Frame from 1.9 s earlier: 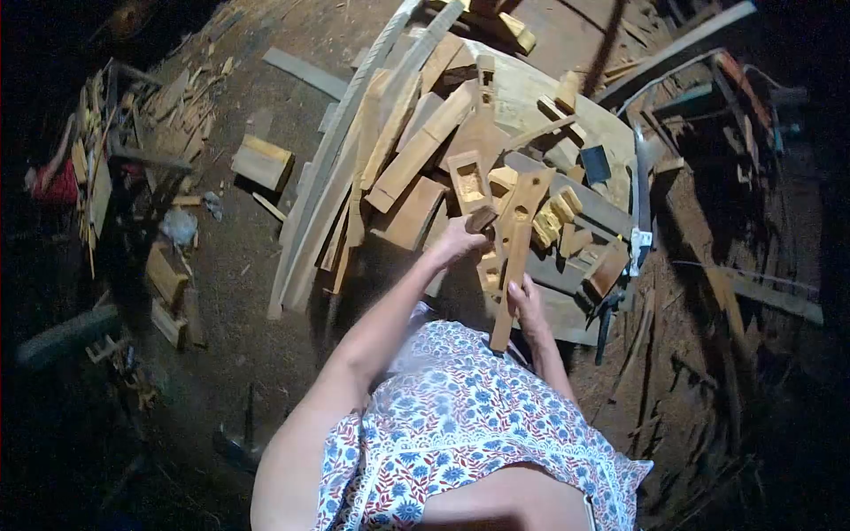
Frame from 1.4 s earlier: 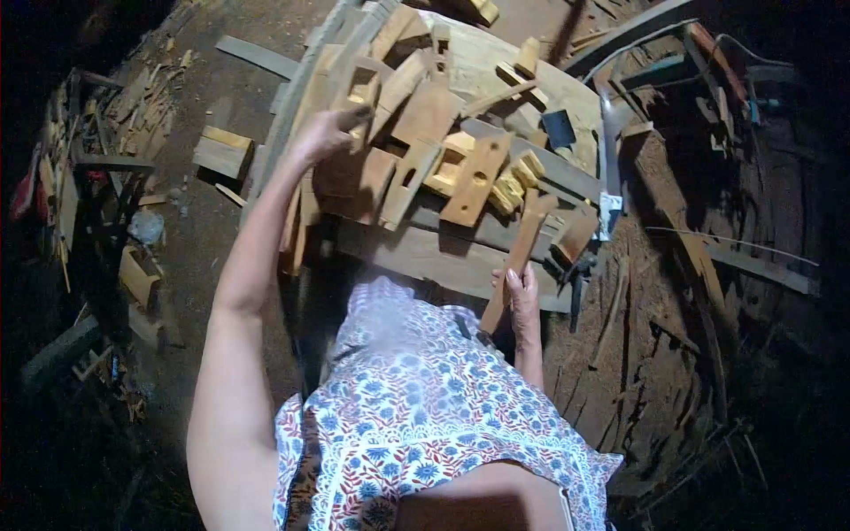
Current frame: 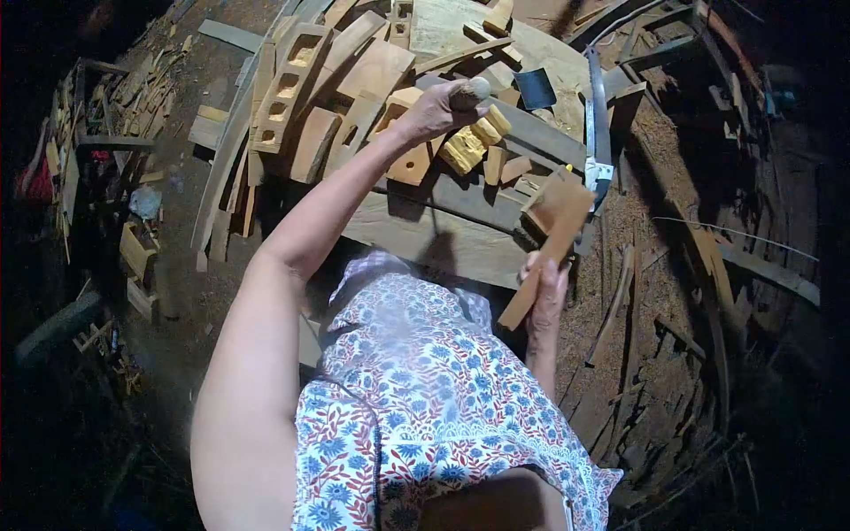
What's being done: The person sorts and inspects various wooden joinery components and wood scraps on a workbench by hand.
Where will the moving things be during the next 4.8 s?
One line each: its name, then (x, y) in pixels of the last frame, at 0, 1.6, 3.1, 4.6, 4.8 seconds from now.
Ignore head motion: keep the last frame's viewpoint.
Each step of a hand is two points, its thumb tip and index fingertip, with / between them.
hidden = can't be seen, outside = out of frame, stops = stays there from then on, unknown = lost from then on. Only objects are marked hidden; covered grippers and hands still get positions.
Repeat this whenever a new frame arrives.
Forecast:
long wooden block used as a mallet: (547, 258) (540, 248) (533, 182) (561, 196) (526, 184)
chisel with a wooden handle: (458, 101) (420, 93) (475, 143) stops
left hand: (486, 116)/(484, 102) (449, 101)/(446, 101) (493, 162)/(489, 142) (511, 152)/(501, 134) (512, 157)/(505, 139)
right hand: (548, 263)/(536, 255) (506, 277)/(557, 257) (494, 228)/(552, 193) (504, 231)/(565, 212) (485, 223)/(540, 193)

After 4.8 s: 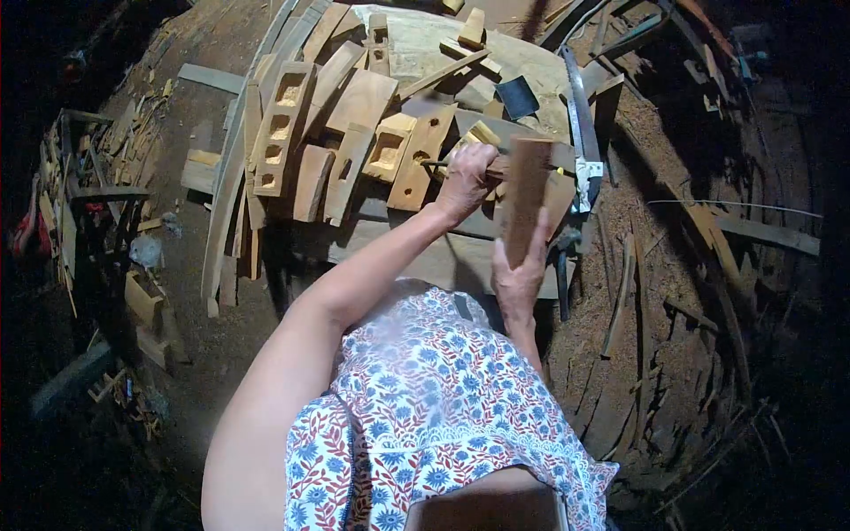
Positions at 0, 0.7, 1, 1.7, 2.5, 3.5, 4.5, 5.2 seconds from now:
long wooden block used as a mallet: (523, 199) (578, 259) (575, 260) (567, 248) (569, 242) (565, 268) (380, 169) (402, 209)
chisel with a wooden handle: (471, 166) (484, 186) (477, 172) (481, 172) (483, 174) (386, 101) (399, 148) (399, 165)
left hand: (507, 174)/(497, 157) (501, 195)/(510, 179) (500, 187)/(499, 159) (499, 187)/(503, 167) (504, 181)/(507, 173) (409, 94)/(393, 84) (410, 180)/(404, 156) (369, 193)/(374, 175)
right hand: (490, 242)/(538, 206) (546, 276)/(594, 268) (545, 278)/(593, 269) (512, 255)/(548, 236) (527, 245)/(563, 235) (553, 283)/(582, 271) (401, 233)/(403, 170) (421, 273)/(436, 211)

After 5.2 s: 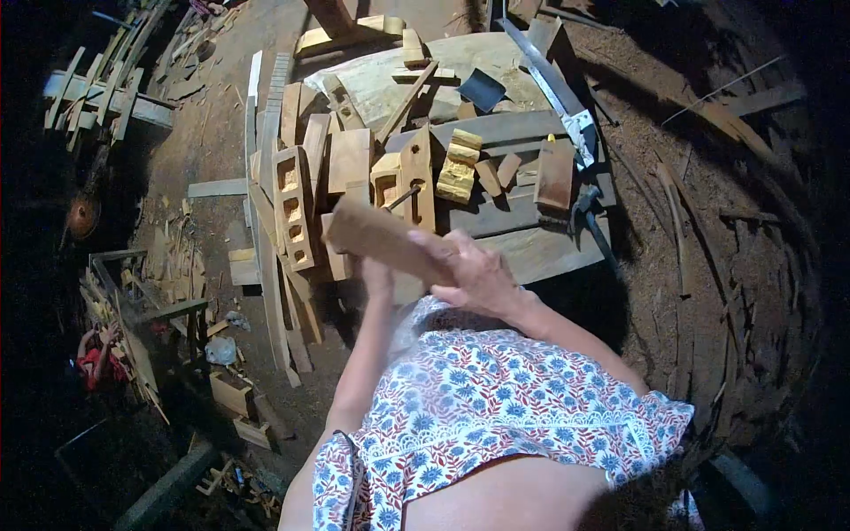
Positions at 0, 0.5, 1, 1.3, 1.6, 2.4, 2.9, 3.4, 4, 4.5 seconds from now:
long wooden block used as a mallet: (392, 242) (538, 176) (357, 276) (341, 278) (328, 275) (409, 198) (546, 172) (420, 218) (420, 230) (566, 212)
chisel with a wooden handle: (396, 202) (376, 206) (389, 207) (386, 211) (373, 215) (338, 209) (392, 189) hidden hidden (413, 235)
left hand: (380, 236)/(379, 218) (389, 209)/(375, 193) (379, 214)/(391, 198) (388, 222)/(398, 206) (392, 232)/(396, 214) (356, 205)/(356, 203) (404, 202)/(403, 180) (416, 216)/(416, 183) (435, 227)/(438, 192) (417, 248)/(419, 222)
right hand: (435, 287)/(415, 232) (530, 229)/(566, 177) (421, 298)/(406, 257) (393, 302)/(348, 261) (384, 295)/(338, 257) (456, 261)/(443, 186) (549, 230)/(579, 170) (454, 269)/(463, 208) (456, 276)/(447, 224) (543, 264)/(582, 222)

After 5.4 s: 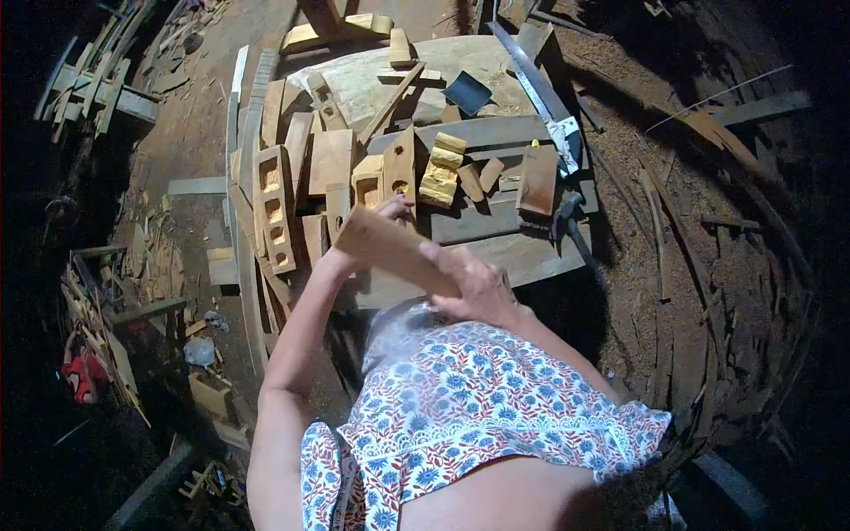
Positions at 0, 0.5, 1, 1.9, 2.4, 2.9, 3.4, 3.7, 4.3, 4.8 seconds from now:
long wooden block used as a mallet: (396, 252) (447, 212) (526, 215) (481, 207) (523, 211) (555, 242) (544, 226) (464, 142) (300, 192) (317, 127)
chisel with a wooden handle: (400, 212) (408, 247) (376, 217) (422, 206) (454, 197) (383, 170) (345, 174) (351, 168) (362, 192) (337, 229)
left hand: (401, 240)/(410, 204) (411, 267)/(420, 255) (388, 227)/(385, 206) (441, 206)/(433, 188) (475, 201)/(472, 185) (403, 172)/(392, 165) (364, 169)/(353, 170) (374, 165)/(352, 165) (377, 184)/(363, 176) (335, 217)/(345, 223)
right hand: (434, 299)/(424, 246) (457, 269)/(477, 210) (513, 262)/(548, 218) (479, 263)/(513, 210) (503, 259)/(544, 218) (530, 282)/(573, 250) (522, 269)/(566, 233) (491, 210)/(500, 131) (347, 192)/(330, 170) (389, 149)/(328, 86)

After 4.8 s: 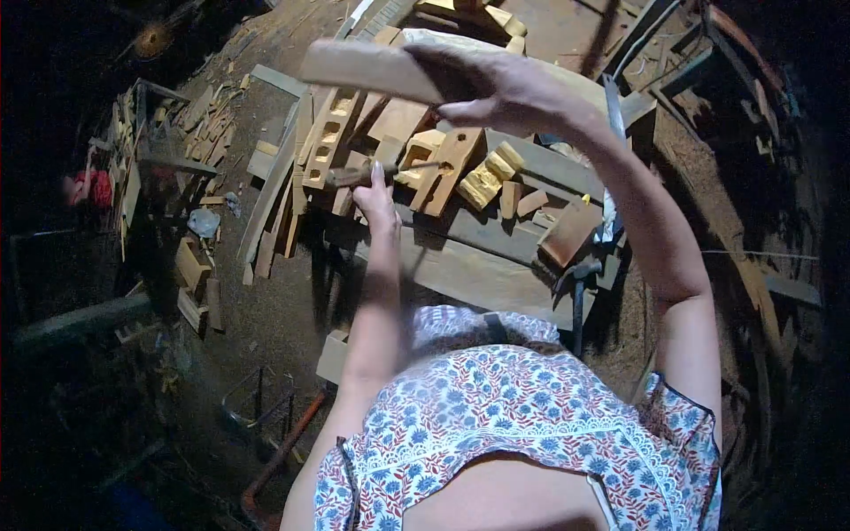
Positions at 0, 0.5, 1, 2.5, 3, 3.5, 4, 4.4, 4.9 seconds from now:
long wooden block used as a mallet: (388, 73) (409, 56) (362, 148) (487, 128) (585, 143) (639, 194) (595, 207) (603, 209) (610, 216)
chisel with a wooden handle: (372, 173) (395, 161) hidden hidden (505, 161) (502, 168) (500, 169) (498, 165) (439, 150)
left hand: (376, 161)/(381, 172) (411, 163)/(411, 170) (417, 166)/(417, 185) (481, 158)/(476, 138) (511, 162)/(511, 154) (510, 172)/(514, 160) (513, 178)/(515, 163) (507, 171)/(509, 158) (453, 153)/(440, 138)
right hand: (437, 119)/(414, 45) (469, 100)/(443, 31) (368, 146)/(342, 134) (509, 192)/(523, 130) (571, 183)/(609, 146) (619, 224)/(654, 205) (583, 223)/(591, 213) (592, 227)/(618, 213) (596, 236)/(627, 222)

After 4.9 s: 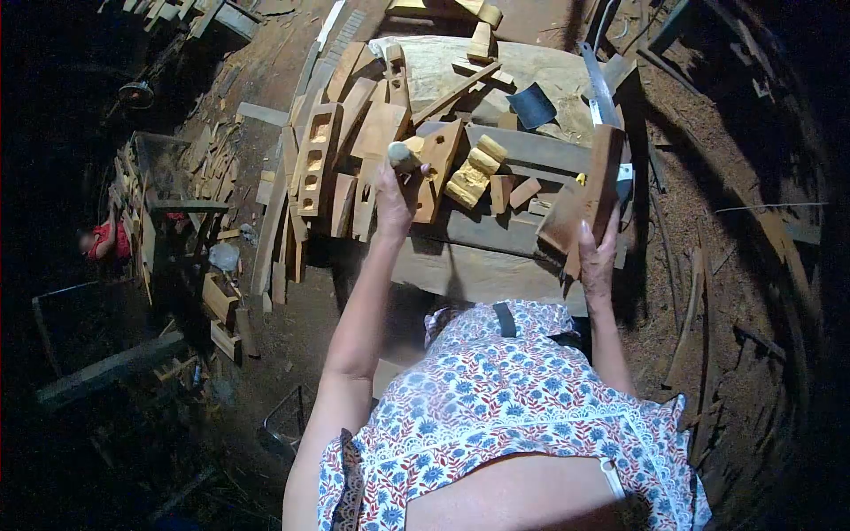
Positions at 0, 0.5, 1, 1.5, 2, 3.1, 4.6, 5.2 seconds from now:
long wooden block used as a mallet: (596, 196) (482, 215) (520, 216) (545, 212) (459, 250) (449, 271) (399, 235) (398, 274)
chisel with a wooden handle: (408, 162) (431, 195) (454, 226) (408, 215) (418, 210) (418, 215) (425, 203) (435, 216)
left hand: (422, 162)/(407, 150) (452, 201)/(456, 181) (458, 234)/(462, 221) (417, 210)/(409, 197) (419, 228)/(422, 202) (424, 232)/(422, 205) (427, 216)/(428, 186) (438, 238)/(438, 213)
right hand: (582, 221)/(618, 199) (508, 259)/(512, 209) (528, 265)/(544, 215) (544, 262)/(572, 213) (489, 290)/(494, 239) (494, 305)/(480, 256) (441, 264)/(420, 224) (454, 286)/(427, 260)

